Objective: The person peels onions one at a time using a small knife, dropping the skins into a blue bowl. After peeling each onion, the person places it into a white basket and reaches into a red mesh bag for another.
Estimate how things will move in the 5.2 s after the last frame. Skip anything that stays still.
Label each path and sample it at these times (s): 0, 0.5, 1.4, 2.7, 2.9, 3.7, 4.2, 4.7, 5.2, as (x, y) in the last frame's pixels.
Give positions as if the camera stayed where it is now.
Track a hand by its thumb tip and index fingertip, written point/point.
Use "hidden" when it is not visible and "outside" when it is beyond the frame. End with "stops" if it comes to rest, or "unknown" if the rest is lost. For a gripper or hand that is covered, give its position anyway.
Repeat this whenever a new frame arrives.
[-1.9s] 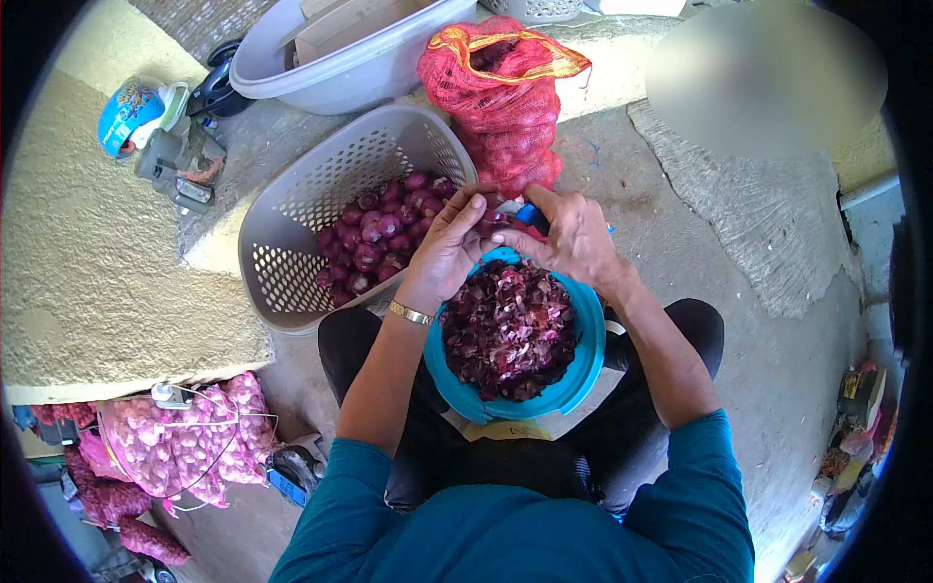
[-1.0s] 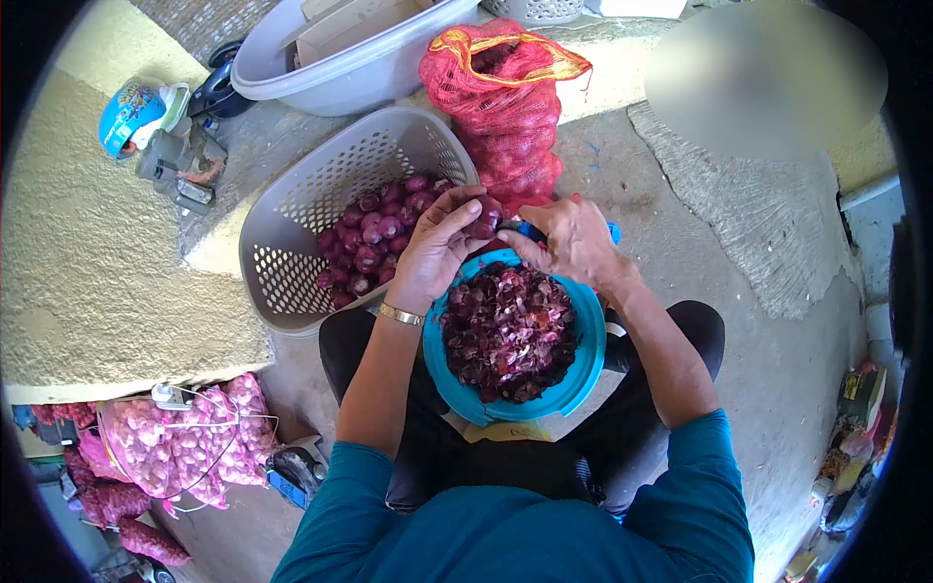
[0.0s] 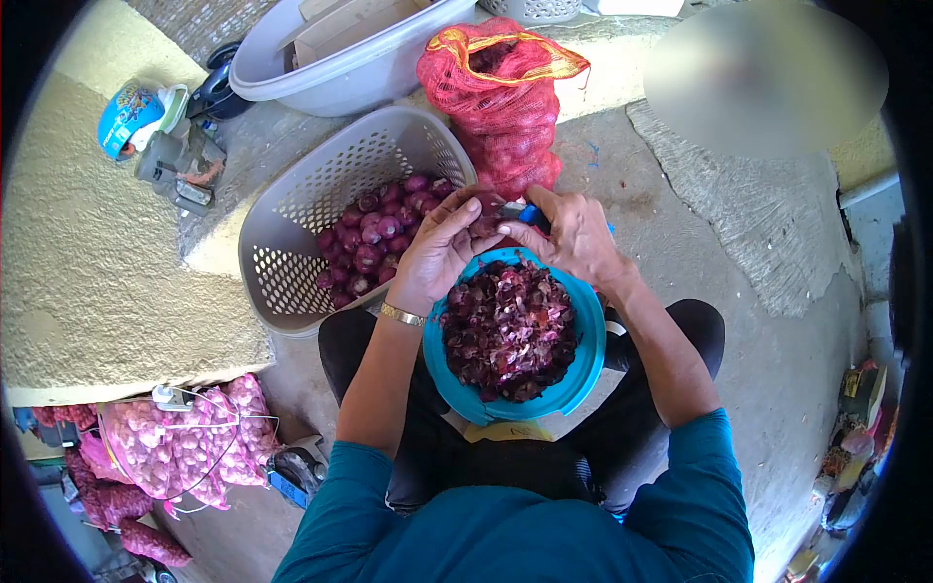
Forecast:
small blue-handled knife: (532, 214) (530, 228) (525, 256) (528, 239) (519, 270) (535, 222) (531, 228) (523, 259) (528, 227)
left hand: (471, 204)/(485, 187) (471, 205)/(482, 186) (455, 195)/(479, 187) (467, 200)/(499, 207) (457, 195)/(491, 205) (466, 191)/(504, 220) (466, 189)/(508, 226) (454, 186)/(494, 218) (470, 191)/(510, 221)
right hand: (504, 232)/(530, 208) (506, 238)/(530, 228) (515, 289)/(525, 258) (505, 245)/(523, 236) (503, 290)/(515, 270) (507, 241)/(531, 212) (506, 249)/(528, 222) (502, 279)/(521, 257) (503, 247)/(534, 224)

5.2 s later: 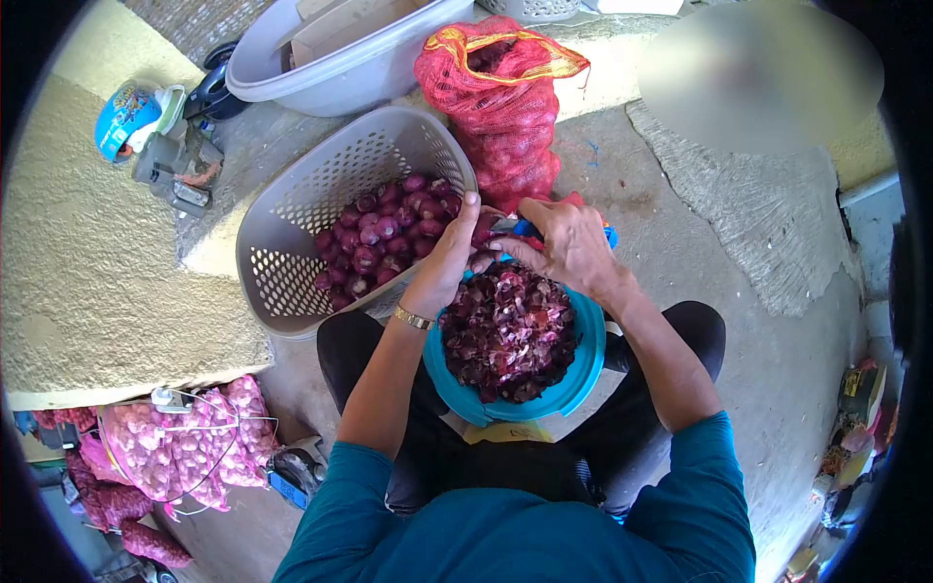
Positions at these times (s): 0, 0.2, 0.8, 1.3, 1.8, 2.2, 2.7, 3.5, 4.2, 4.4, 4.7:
small dark red onion: (487, 230) (489, 229) (484, 214) (490, 219) (471, 216) (480, 222) stops
small blue-handled knife: (526, 229) (526, 233) (531, 224) (531, 213) (523, 218) (521, 223) (522, 223) (522, 220) (514, 252) (526, 215) (521, 219)
left hand: (467, 193)/(508, 223) (470, 195)/(508, 227) (464, 194)/(499, 196) (464, 197)/(501, 202) (437, 185)/(484, 202) (451, 187)/(499, 202) (454, 188)/(499, 203) (451, 189)/(500, 201) (441, 187)/(491, 203) (452, 190)/(498, 201) (458, 191)/(500, 202)
right hand: (501, 249)/(533, 226) (499, 251)/(526, 229) (505, 246)/(521, 196) (494, 247)/(510, 204) (494, 234)/(513, 216) (492, 241)/(518, 225) (495, 235)/(519, 223) (497, 238)/(524, 218) (491, 272)/(510, 246) (498, 234)/(527, 217) (494, 234)/(521, 222)

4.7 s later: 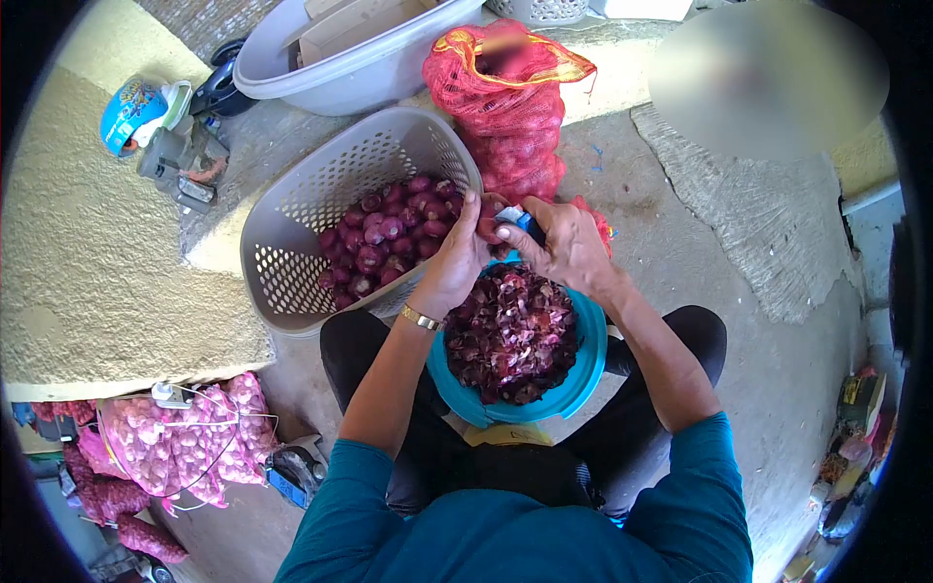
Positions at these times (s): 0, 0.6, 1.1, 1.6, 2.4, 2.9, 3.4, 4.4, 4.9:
large pinkish red onion: hidden hidden hidden hidden hidden hidden hidden (479, 171) (512, 221)
small blue-handled knife: (526, 222) (526, 239) (532, 253) (539, 216) (536, 253) (545, 244) (543, 268) (570, 190) (553, 217)
left hand: (465, 193)/(506, 204) (464, 196)/(495, 201) (460, 193)/(477, 184) (474, 197)/(507, 202) (448, 181)/(495, 200) (411, 184)/(461, 178) (479, 91)/(476, 90) (485, 182)/(476, 139) (477, 204)/(524, 211)
right hand: (500, 236)/(527, 224) (501, 251)/(525, 239) (519, 273)/(539, 254) (513, 240)/(532, 207) (523, 278)/(539, 254) (540, 260)/(545, 240) (563, 288)/(554, 270) (568, 210)/(565, 207) (517, 252)/(547, 215)

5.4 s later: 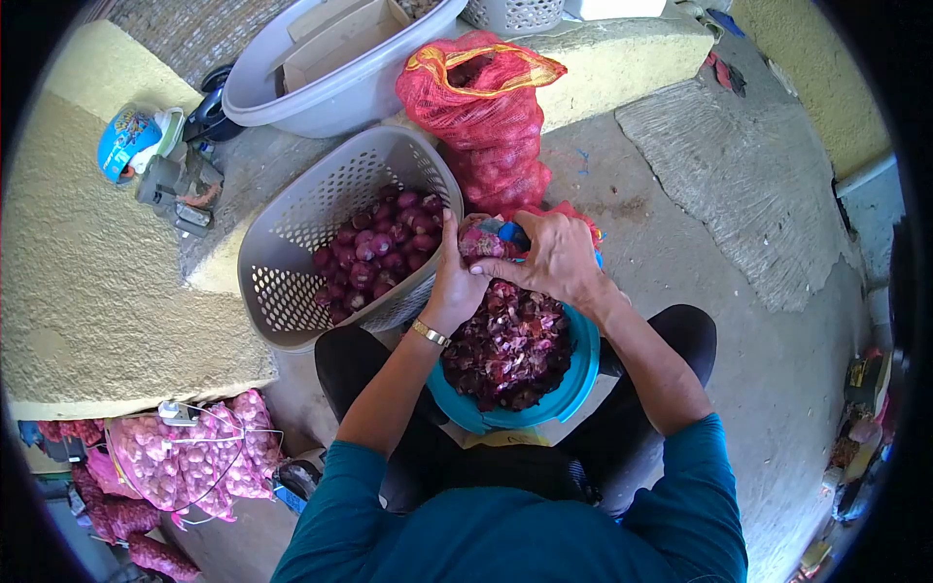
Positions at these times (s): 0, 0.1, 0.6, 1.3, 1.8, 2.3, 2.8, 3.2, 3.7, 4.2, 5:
large pinkish red onion: (483, 243) (483, 243) (483, 244) (486, 255) (480, 250) (471, 247) (470, 237) (454, 236) (458, 233) (443, 226) (474, 224)
small blue-handled knife: (512, 232) (511, 234) (510, 234) (512, 248) (506, 251) (498, 253) (494, 243) (482, 241) (484, 241) (497, 263) (520, 225)
left hand: (443, 214)/(485, 216) (444, 214)/(486, 216) (447, 204)/(487, 215) (472, 220)/(494, 241) (462, 218)/(484, 237) (437, 230)/(470, 230) (432, 212)/(475, 218) (414, 218)/(457, 210) (408, 216)/(457, 204) (407, 206)/(446, 205) (441, 204)/(477, 205)
right hand: (482, 274)/(524, 237) (478, 276)/(523, 239) (477, 285)/(525, 237) (482, 286)/(525, 252) (480, 278)/(519, 254) (471, 267)/(510, 262) (466, 258)/(506, 251) (458, 245)/(485, 259) (460, 250)/(486, 251) (477, 287)/(509, 267) (490, 242)/(502, 218)

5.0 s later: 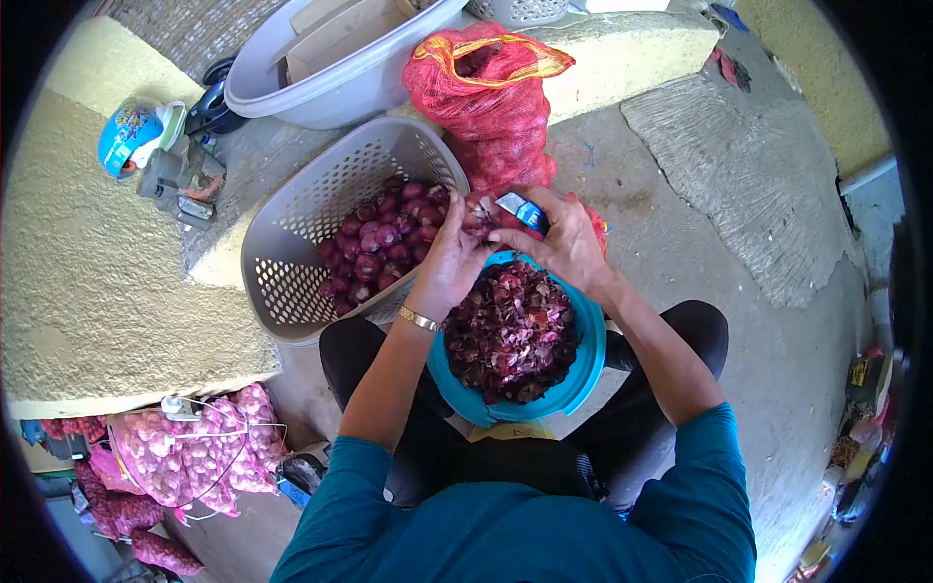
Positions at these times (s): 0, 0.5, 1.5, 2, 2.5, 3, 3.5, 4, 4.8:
small blue-handled knife: (531, 216) (548, 193) (515, 208) (512, 211) (514, 211) (520, 206) (520, 206) (522, 206) (532, 217)
left hand: (450, 194)/(486, 195) (465, 201)/(494, 200) (441, 189)/(477, 180) (443, 196)/(478, 189) (450, 195)/(463, 182) (454, 192)/(482, 186) (478, 203)/(472, 179) (469, 198)/(486, 187) (489, 227)/(493, 207)
right hand: (500, 232)/(512, 208) (513, 199)/(519, 211) (513, 212)/(524, 214) (510, 220)/(525, 213) (505, 221)/(524, 215) (508, 220)/(526, 209) (511, 216)/(526, 210) (515, 216)/(532, 206) (523, 228)/(534, 211)

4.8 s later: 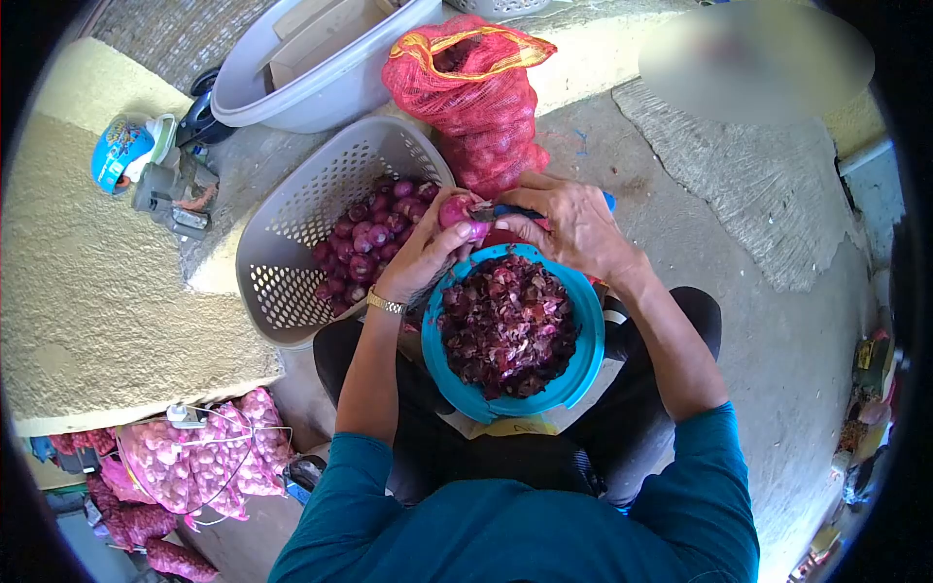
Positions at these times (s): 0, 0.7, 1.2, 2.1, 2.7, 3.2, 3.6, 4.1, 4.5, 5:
large pinkish red onion: (464, 216) (459, 210) (455, 201) stops
small blue-handled knife: (513, 211) (510, 209) (506, 206) (505, 207) (497, 215) (490, 216) (501, 205) stops
left hand: (470, 224)/(475, 203) (472, 229)/(472, 193) (461, 218)/(463, 188) (469, 217)/(459, 179) (455, 210)/(472, 188) (444, 215)/(471, 199) (462, 210)/(464, 179) (472, 214)/(456, 172) (461, 210)/(450, 179) (470, 218)/(461, 182)
right hand: (504, 223)/(515, 204) (499, 223)/(500, 197) (496, 220)/(482, 186) (502, 221)/(482, 187) (505, 222)/(477, 198) (489, 224)/(469, 199) (493, 220)/(491, 174) (491, 218)/(490, 188) (484, 216)/(482, 186) (493, 221)/(506, 195)

